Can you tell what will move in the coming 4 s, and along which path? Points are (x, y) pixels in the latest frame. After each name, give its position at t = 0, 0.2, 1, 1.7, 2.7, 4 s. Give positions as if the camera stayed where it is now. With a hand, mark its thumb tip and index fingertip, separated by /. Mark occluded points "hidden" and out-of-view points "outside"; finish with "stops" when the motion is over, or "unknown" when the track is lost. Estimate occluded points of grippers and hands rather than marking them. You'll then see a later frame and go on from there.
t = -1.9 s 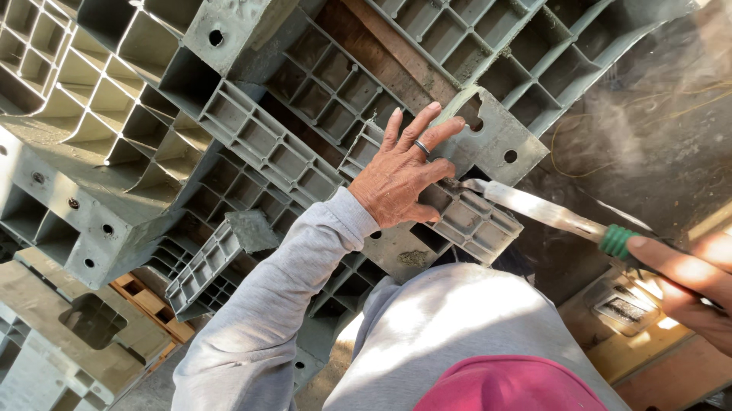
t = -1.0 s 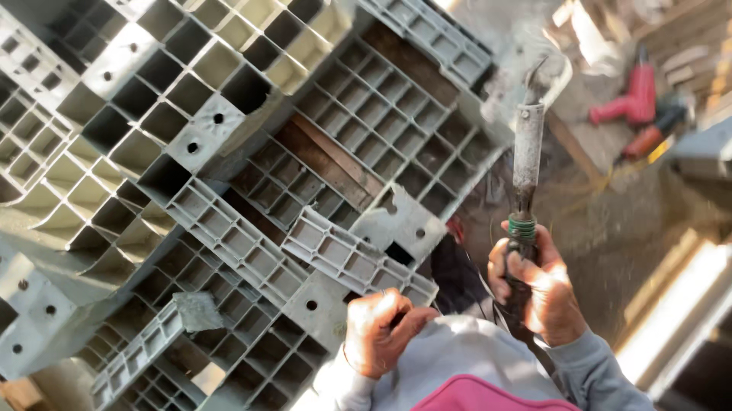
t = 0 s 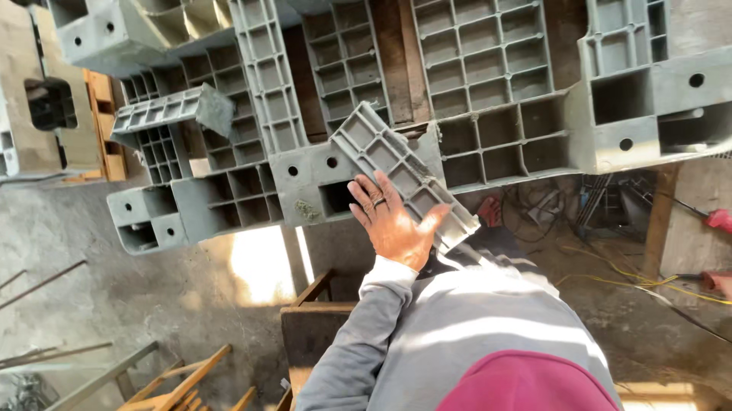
soldering iron with green and black handle: (669, 196) (703, 193) (713, 206) (691, 175) (730, 182) outside
ribbed gray plastic pallet piece: (405, 177) (396, 172) (391, 155) (398, 163) (394, 165) hidden
left hand: (445, 206)/(375, 172) (418, 197)/(373, 170) (418, 172)/(374, 149) (436, 266)/(398, 240) (419, 216)/(421, 224) outside
right hand: (649, 264)/(656, 253) (665, 258)/(671, 254) (687, 226)/(694, 248) (663, 136)/(674, 160) (696, 197)/(702, 214) outside

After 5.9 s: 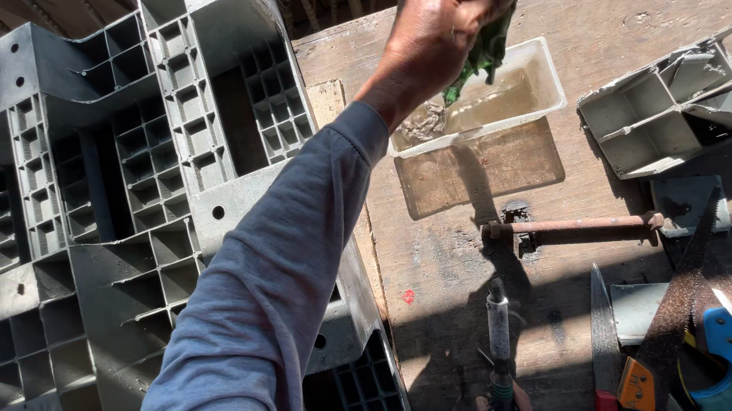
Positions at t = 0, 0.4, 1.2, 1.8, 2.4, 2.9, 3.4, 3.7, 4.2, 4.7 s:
soldering iron with green and black handle: hidden (505, 387) (500, 356) (492, 354) outside outside outside outside outside outside
green cloth: (484, 48) (461, 114) (461, 114) (461, 114) hidden hidden hidden hidden hidden hidden
small crumpled gray rag: (423, 119) (438, 128) (384, 66) (409, 94) outside outside outside outside outside outside
left hand: (479, 11)/(493, 11) (432, 113)/(449, 101) (375, 51)/(382, 33) (387, 53)/(403, 55) outside outside outside outside outside outside

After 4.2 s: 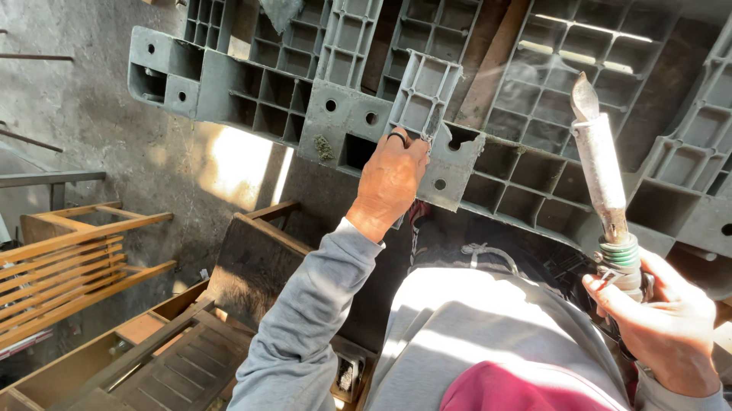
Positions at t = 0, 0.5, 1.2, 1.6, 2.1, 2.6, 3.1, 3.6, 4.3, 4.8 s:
soldering iron with green and black handle: (613, 217) (598, 220) (562, 162) (577, 152) (550, 105) (563, 75) (565, 97) (554, 85) (569, 74) (538, 86)
ribbed gray plastic pallet piece: (412, 135) (424, 125) (388, 116) (392, 132) (388, 129) (398, 134) (399, 135) (400, 138) stops
small crumpled gray rag: (422, 143) (439, 102) (385, 125) (395, 146) (410, 130) (417, 141) (419, 142) (419, 141) (422, 141) (426, 139)
left hand: (425, 160)/(426, 150) (444, 123)/(443, 109) (394, 138)/(390, 130) (404, 161)/(397, 147) (412, 155)/(411, 139) (419, 157)/(418, 145) (422, 157)/(419, 147) (420, 157)/(419, 148) (423, 159)/(420, 148) (425, 160)/(423, 154)
right hand: (593, 281)/(604, 253) (585, 285)/(597, 251) (606, 220)/(596, 168) (634, 188)/(621, 146) (613, 115)/(579, 91) (608, 58)/(591, 60) (587, 110)/(651, 139) (588, 64)/(615, 68) (639, 59)/(595, 47) (609, 68)/(570, 54)

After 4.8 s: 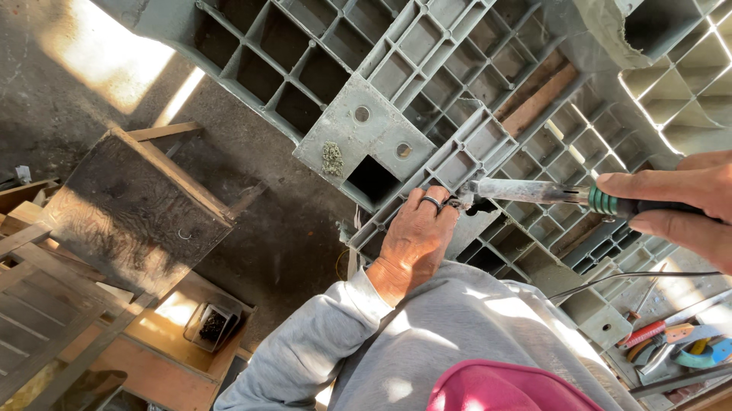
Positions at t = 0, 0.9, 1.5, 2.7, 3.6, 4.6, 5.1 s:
soldering iron with green and black handle: (572, 195) (596, 213) (578, 212) (586, 187) (583, 187) (563, 252) (571, 289)
ribbed gray plastic pallet piece: (432, 187) (434, 188) (437, 186) (437, 183) (436, 183) (432, 169) (432, 169)
small crumpled gray rag: (460, 202) (460, 204) (463, 204) (467, 202) (467, 202) (474, 185) (504, 170)
left hand: (450, 223)/(451, 217) (450, 224)/(458, 210) (454, 220)/(464, 208) (455, 220)/(459, 212) (454, 220)/(459, 212) (465, 210)/(464, 196) (486, 174)/(485, 168)
right hand: (642, 226)/(613, 187) (655, 265)/(636, 221) (633, 243)/(616, 204) (656, 213)/(626, 175) (653, 219)/(628, 181) (565, 312)/(562, 272) (558, 351)/(565, 306)

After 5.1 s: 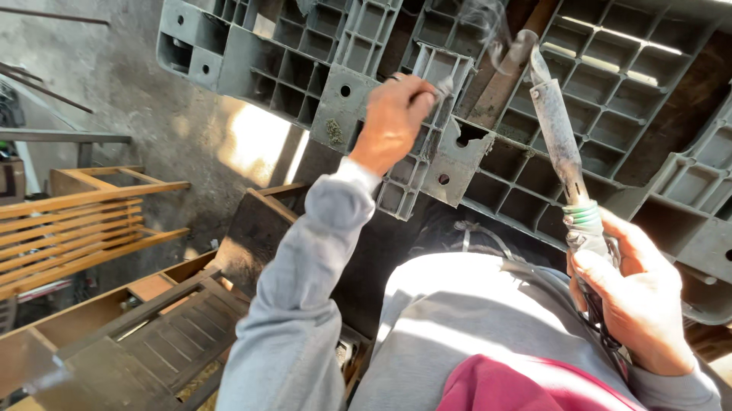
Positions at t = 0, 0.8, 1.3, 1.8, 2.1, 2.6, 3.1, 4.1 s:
soldering iron with green and black handle: (574, 186) (476, 238) (443, 237) (444, 227) (446, 240) (484, 268) (489, 275) (493, 257)
ribbed gray plastic pallet piece: (423, 131) (401, 132) (403, 134) (404, 134) (403, 135) (389, 129) (396, 128) (393, 138)
small crumpled gray rag: (441, 89) (434, 119) (426, 127) (431, 125) (432, 124) (388, 99) (432, 121) (360, 125)
left hand: (425, 97)/(426, 95) (414, 120)/(431, 109) (408, 125)/(427, 116) (411, 131)/(432, 115) (412, 130)/(433, 112) (379, 126)/(400, 110) (402, 124)/(425, 126) (334, 137)/(350, 127)
right hand: (580, 261)/(584, 213) (485, 300)/(502, 257) (441, 299)/(461, 263) (439, 299)/(458, 250) (444, 314)/(465, 269) (472, 327)/(495, 298) (478, 335)/(503, 308) (481, 313)/(507, 281)

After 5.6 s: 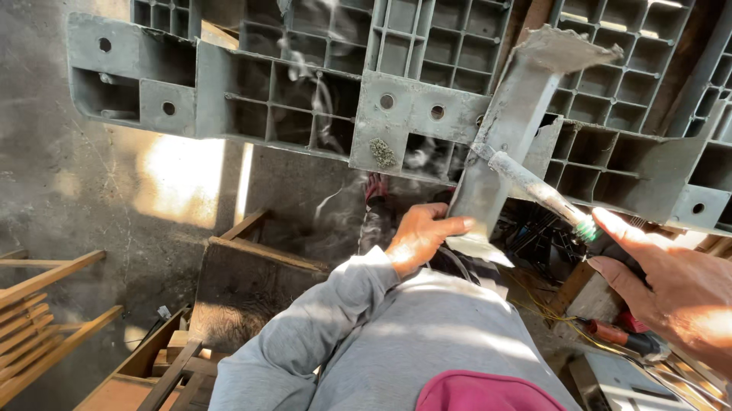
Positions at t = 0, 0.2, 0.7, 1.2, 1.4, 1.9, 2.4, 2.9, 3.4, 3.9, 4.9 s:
soldering iron with green and black handle: (570, 212) (564, 219) (590, 233) (556, 253) (519, 268) (484, 293) (480, 285) (479, 280) stops
ribbed gray plastic pallet piece: (509, 143) (501, 126) (504, 153) (504, 153) (504, 153) (504, 153) (499, 169) (494, 163) stops
small crumpled gray rag: hidden hidden hidden (359, 118) (397, 83) (377, 76) stops
left hand: (469, 222)/(465, 223) (496, 221)/(488, 231) (528, 220)/(514, 233) (352, 134)/(360, 104) (384, 101)/(401, 66) (382, 183)/(401, 157) (439, 173)/(481, 122) (444, 172)/(477, 120) stops
right hand: (591, 269)/(610, 267) (593, 276)/(609, 243) (582, 303)/(583, 274) (527, 310)/(544, 284) (481, 309)/(500, 294) (462, 330)/(477, 314) (469, 328)/(486, 310) (470, 319)/(485, 302) (468, 320)/(490, 301) (469, 320)/(490, 301) (471, 314)/(488, 300)

